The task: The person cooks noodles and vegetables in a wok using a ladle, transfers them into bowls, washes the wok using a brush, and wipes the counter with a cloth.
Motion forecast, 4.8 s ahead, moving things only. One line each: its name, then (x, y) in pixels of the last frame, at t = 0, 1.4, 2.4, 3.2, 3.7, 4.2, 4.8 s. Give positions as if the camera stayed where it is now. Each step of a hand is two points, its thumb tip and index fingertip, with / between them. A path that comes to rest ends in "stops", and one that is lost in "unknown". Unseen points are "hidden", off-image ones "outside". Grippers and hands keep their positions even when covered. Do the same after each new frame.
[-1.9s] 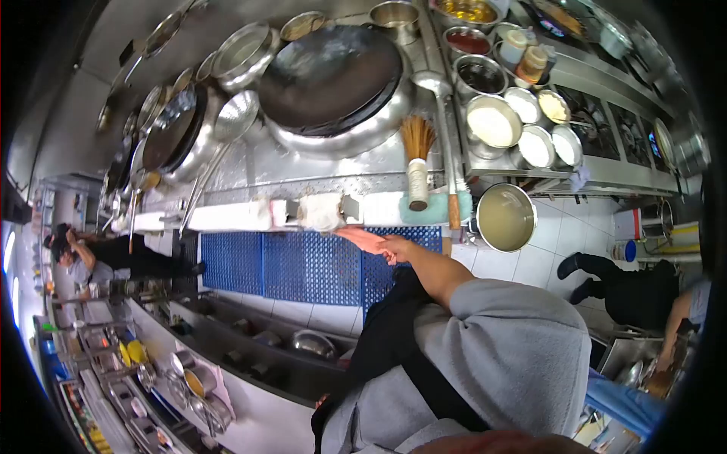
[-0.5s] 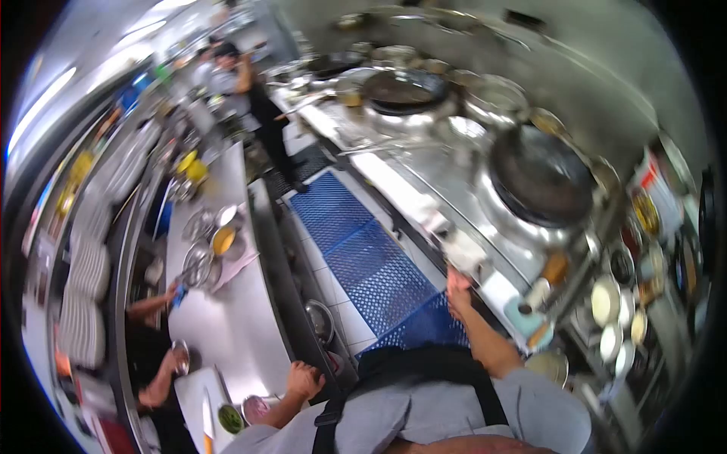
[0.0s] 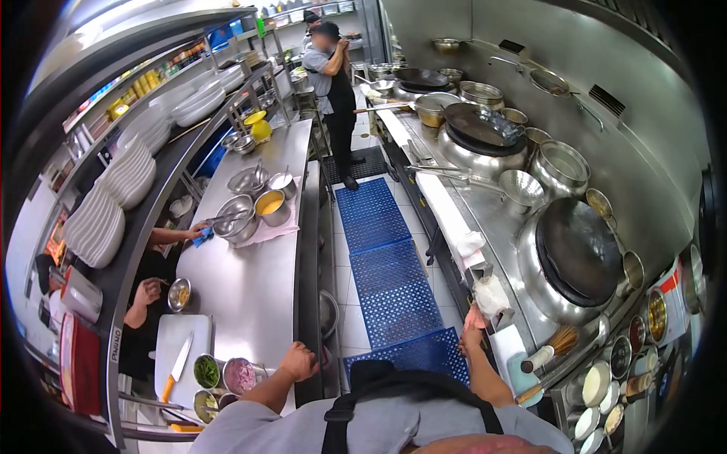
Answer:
right hand: (473, 318)/(463, 334) (468, 338)/(470, 343) (465, 329)/(461, 337) (469, 324)/(465, 328) (483, 309)/(472, 328) (482, 312)/(471, 330) (470, 322)/(465, 332)

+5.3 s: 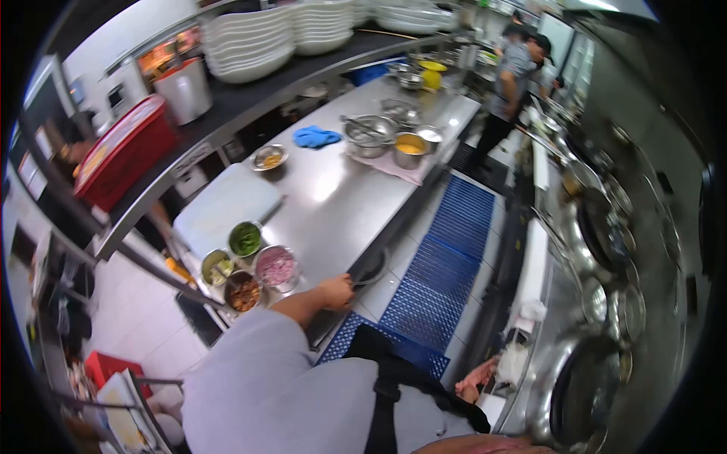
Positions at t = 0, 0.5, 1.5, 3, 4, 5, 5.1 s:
right hand: (472, 380)/(469, 381) (468, 368)/(463, 375) (458, 377)/(460, 373) (461, 382)/(461, 379) (454, 379)/(461, 374) stops

